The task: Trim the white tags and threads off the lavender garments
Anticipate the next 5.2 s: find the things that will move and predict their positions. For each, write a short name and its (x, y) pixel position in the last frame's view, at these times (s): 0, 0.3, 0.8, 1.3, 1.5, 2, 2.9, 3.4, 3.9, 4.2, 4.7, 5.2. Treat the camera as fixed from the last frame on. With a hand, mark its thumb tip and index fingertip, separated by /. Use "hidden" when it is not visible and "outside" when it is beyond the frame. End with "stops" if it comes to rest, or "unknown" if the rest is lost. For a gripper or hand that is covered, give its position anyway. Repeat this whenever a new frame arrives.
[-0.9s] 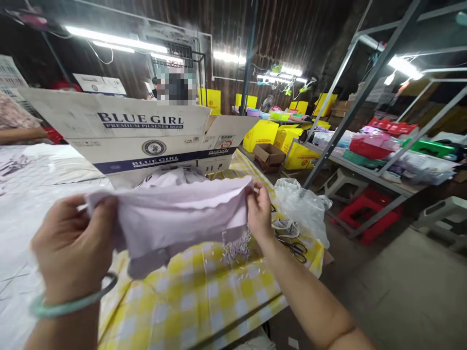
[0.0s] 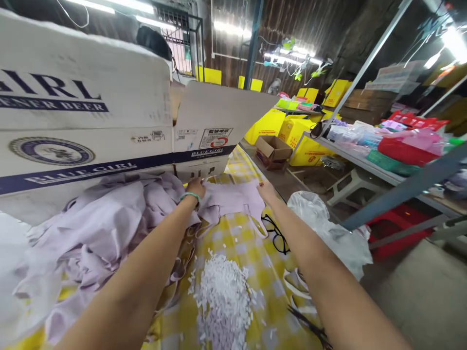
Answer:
heap of lavender garments: (102, 238) (102, 238) (102, 238) (102, 238) (102, 238) (102, 238) (102, 238) (100, 248) (55, 266) outside stops
black-framed glasses: (275, 234) (275, 234) (275, 234) (275, 234) (275, 234) (283, 235) (283, 240) stops
right hand: (256, 181)/(259, 179) (259, 183)/(261, 180) (216, 195)/(215, 187) (212, 201)/(212, 188) (240, 190)/(239, 186) (280, 227)/(279, 225) (217, 237)/(213, 229) (148, 214)/(163, 197) (157, 245)/(162, 235) (81, 339)/(87, 300) unknown

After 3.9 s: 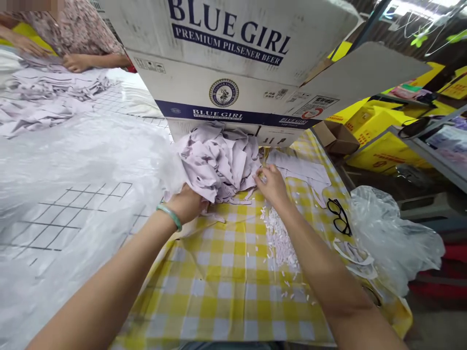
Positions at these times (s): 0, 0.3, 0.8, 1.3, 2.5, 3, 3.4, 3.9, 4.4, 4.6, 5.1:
lavender camisole with straps: hidden (211, 192) (222, 275) (188, 314) outside (217, 276) (222, 289) (228, 302) (247, 326) outside outside
left hand: (208, 197)/(208, 191) (209, 200)/(210, 201) (193, 280)/(200, 271) (75, 327)/(93, 294) outside/(91, 315) (159, 286)/(170, 278) (160, 292)/(161, 284) (212, 299)/(217, 267) (228, 338)/(229, 311) (212, 343)/(203, 343) (210, 341)/(223, 332)
right hand: (250, 179)/(251, 174) (217, 207)/(220, 190) (252, 289)/(250, 291) (266, 237)/(260, 232) outside (208, 330)/(213, 299) (164, 295)/(170, 271) unknown

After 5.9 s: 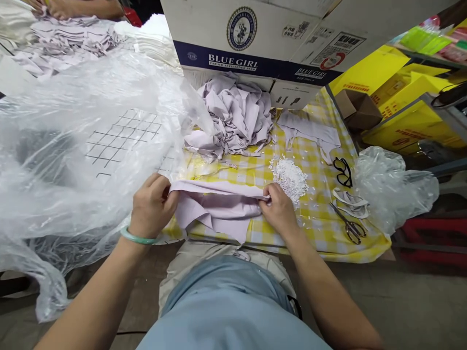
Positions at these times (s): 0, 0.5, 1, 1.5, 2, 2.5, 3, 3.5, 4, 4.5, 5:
lavender camisole with straps: (219, 204) (219, 201) (223, 187) (219, 208) (220, 205) (226, 203) (228, 202) (225, 202) (229, 202) (217, 202) (219, 198)
left hand: (176, 189)/(172, 198) (171, 192)/(169, 192) (166, 182)/(164, 159) (183, 207)/(180, 182) (179, 182)/(177, 166) (195, 189)/(203, 174) (207, 187)/(206, 181) (190, 181)/(187, 183) (194, 196)/(204, 182) (254, 208)/(263, 195) (265, 210)/(271, 187)
right hand: (264, 200)/(261, 198) (274, 200)/(269, 195) (286, 182)/(289, 173) (263, 212)/(260, 196) (265, 185)/(267, 178) (268, 178)/(267, 180) (260, 183)/(261, 185) (268, 180)/(267, 183) (270, 193)/(270, 181) (271, 209)/(276, 204) (279, 215)/(274, 208)

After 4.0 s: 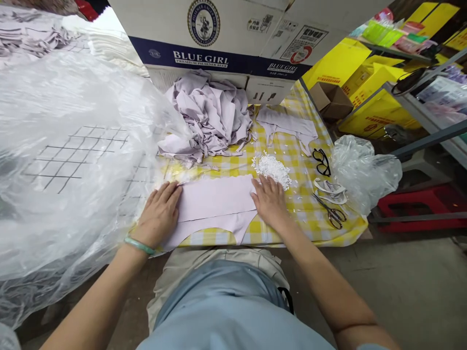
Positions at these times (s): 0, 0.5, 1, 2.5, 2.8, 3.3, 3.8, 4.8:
lavender camisole with straps: (213, 206) (200, 208) (202, 204) (203, 203) (203, 204) (205, 210) (206, 217) (194, 226)
left hand: (174, 205)/(183, 189) (239, 208)/(248, 194) (251, 209)/(255, 185) (250, 209)/(251, 203) (254, 204)/(256, 186) (253, 219)/(257, 200) (255, 226)/(257, 201) (246, 221)/(249, 213)
right hand: (254, 192)/(253, 179) (256, 207)/(260, 201) (265, 212)/(260, 206) (263, 206)/(263, 207) (266, 205)/(267, 206) (241, 257)/(235, 250) (284, 324)/(271, 304) (250, 223)/(243, 227)

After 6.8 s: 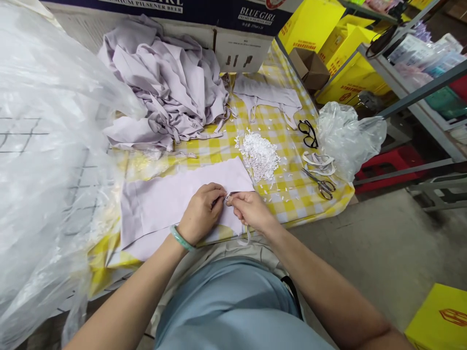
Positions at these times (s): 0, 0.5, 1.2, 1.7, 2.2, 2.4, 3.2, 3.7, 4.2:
lavender camisole with straps: (182, 202) (182, 201) (182, 199) (187, 215) (187, 219) (181, 221) (182, 220) (181, 230) (181, 220)
left hand: (223, 197)/(230, 198) (230, 188)/(237, 178) (232, 193)/(236, 175) (143, 219)/(156, 207) (140, 283)/(157, 268) (152, 280)/(164, 268) (156, 268)/(162, 269) (100, 282)/(118, 267) (148, 275)/(154, 274)
right hand: (229, 200)/(227, 204) (236, 203)/(235, 202) (256, 220)/(250, 205) (197, 276)/(188, 266) (154, 307)/(157, 311) (164, 329)/(166, 301) (102, 194)/(120, 189) (91, 261)/(104, 262) (146, 279)/(145, 284)

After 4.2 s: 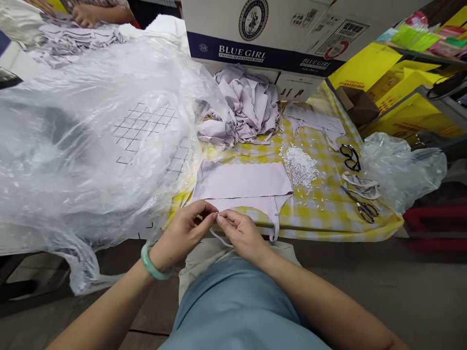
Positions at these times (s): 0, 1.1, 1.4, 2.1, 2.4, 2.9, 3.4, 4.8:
lavender camisole with straps: (242, 187) (244, 183) (243, 181) (242, 181) (241, 180) (242, 184) (241, 189) (336, 111)
left hand: (217, 215)/(218, 218) (226, 190)/(231, 192) (226, 188)/(230, 192) (226, 188)/(229, 191) (226, 187)/(230, 190) (222, 190)/(230, 191) (209, 167)/(201, 170) (303, 59)/(285, 68)
right hand: (216, 216)/(210, 224) (227, 195)/(226, 202) (228, 192)/(226, 198) (228, 189)/(227, 196) (231, 189)/(231, 195) (233, 236)/(220, 233) (287, 172)/(286, 175) (459, 100)/(466, 82)

